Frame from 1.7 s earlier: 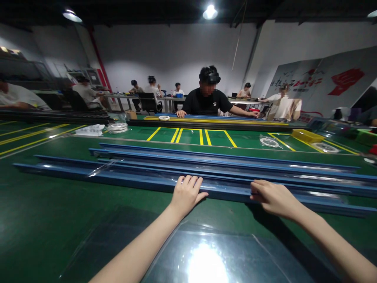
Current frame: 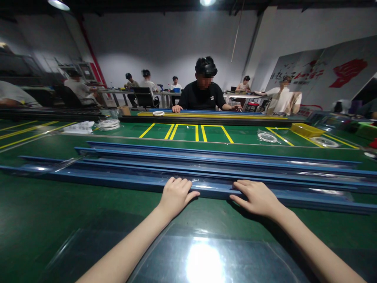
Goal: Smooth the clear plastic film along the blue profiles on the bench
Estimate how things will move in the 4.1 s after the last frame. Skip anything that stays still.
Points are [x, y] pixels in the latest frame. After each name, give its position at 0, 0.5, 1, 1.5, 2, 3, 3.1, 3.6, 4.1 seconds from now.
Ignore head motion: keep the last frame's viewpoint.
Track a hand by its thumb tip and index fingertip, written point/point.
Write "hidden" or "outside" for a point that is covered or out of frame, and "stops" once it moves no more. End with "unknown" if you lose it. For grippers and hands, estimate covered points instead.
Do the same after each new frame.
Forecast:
right hand: [232, 195]/[235, 192] [232, 195]/[235, 193] [232, 195]/[235, 193] [234, 196]/[241, 196] [234, 195]/[239, 195] [233, 197]/[226, 188] [233, 196]/[227, 189] [233, 196]/[228, 190] [232, 196]/[231, 192]

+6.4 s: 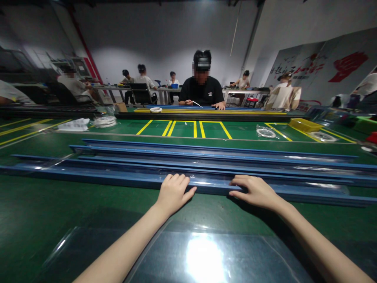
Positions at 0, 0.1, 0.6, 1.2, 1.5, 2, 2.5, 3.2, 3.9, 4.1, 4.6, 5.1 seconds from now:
long blue channel profile with clear film: [186, 183] [186, 183] [186, 183] [182, 183] [181, 183] [189, 184] [206, 184] stops
left hand: [195, 187]/[186, 187] [195, 187]/[186, 187] [195, 187]/[186, 187] [195, 187]/[187, 186] [194, 187]/[188, 185] [190, 187]/[193, 182] [195, 186]/[191, 174] [195, 186]/[187, 183] [195, 186]/[188, 181] [195, 186]/[188, 183] [195, 186]/[186, 185] [195, 186]/[185, 186]
right hand: [230, 193]/[230, 189] [231, 192]/[230, 189] [231, 192]/[230, 189] [231, 193]/[232, 191] [214, 192]/[213, 182] [211, 187]/[211, 188] [251, 187]/[252, 191] [224, 188]/[230, 190] stops

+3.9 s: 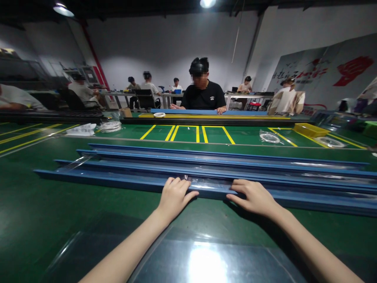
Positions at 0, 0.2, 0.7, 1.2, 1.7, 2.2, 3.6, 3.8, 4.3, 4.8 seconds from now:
long blue channel profile with clear film: [211, 189] [211, 189] [212, 190] [211, 189] [211, 190] [211, 190] [211, 189] [211, 189] [211, 189] [221, 192]
right hand: [228, 194]/[232, 197] [229, 194]/[232, 197] [228, 195]/[233, 198] [229, 195]/[233, 198] [229, 195]/[232, 197] [230, 196]/[237, 197] [229, 196]/[238, 197] [230, 196]/[238, 197] [240, 194]/[245, 196] [268, 199]/[271, 200]

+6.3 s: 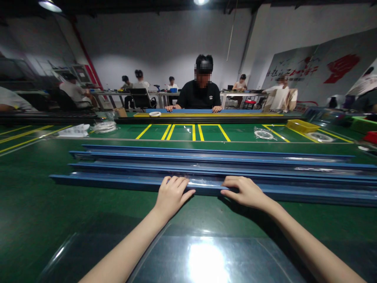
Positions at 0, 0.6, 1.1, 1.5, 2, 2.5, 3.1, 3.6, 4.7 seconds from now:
left hand: [194, 190]/[190, 183] [194, 190]/[186, 187] stops

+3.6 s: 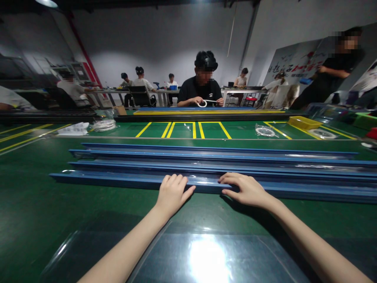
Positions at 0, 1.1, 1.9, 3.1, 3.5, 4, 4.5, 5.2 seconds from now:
long blue channel profile with clear film: [221, 185] [221, 185] [235, 185] [242, 186] [246, 186] stops
left hand: [194, 186]/[185, 187] [194, 186]/[186, 187] [194, 187]/[190, 179] [193, 188]/[189, 180] [194, 189]/[190, 178] [194, 188]/[187, 184] [194, 189]/[186, 186] [194, 188]/[186, 187]
right hand: [224, 191]/[219, 186] [220, 188]/[222, 186] [244, 185]/[250, 187] [222, 184]/[227, 187] [232, 186]/[239, 189] [230, 188]/[240, 190] [230, 188]/[235, 191] [230, 189]/[234, 190]

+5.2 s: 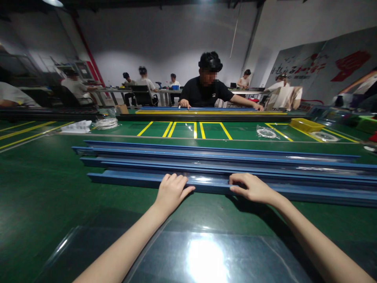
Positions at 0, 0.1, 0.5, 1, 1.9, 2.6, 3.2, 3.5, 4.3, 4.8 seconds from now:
long blue channel profile with clear film: [247, 187] [248, 187] [248, 187] [248, 188] [248, 188] [247, 188] [247, 188] [248, 188] [241, 188] [236, 188]
right hand: [230, 189]/[234, 191] [229, 188]/[233, 191] [230, 188]/[233, 191] [229, 188]/[233, 190] [229, 188]/[233, 190] [230, 188]/[234, 190] [228, 192]/[229, 189] [228, 192]/[229, 189] [229, 191]/[229, 190] [217, 188]/[217, 186]

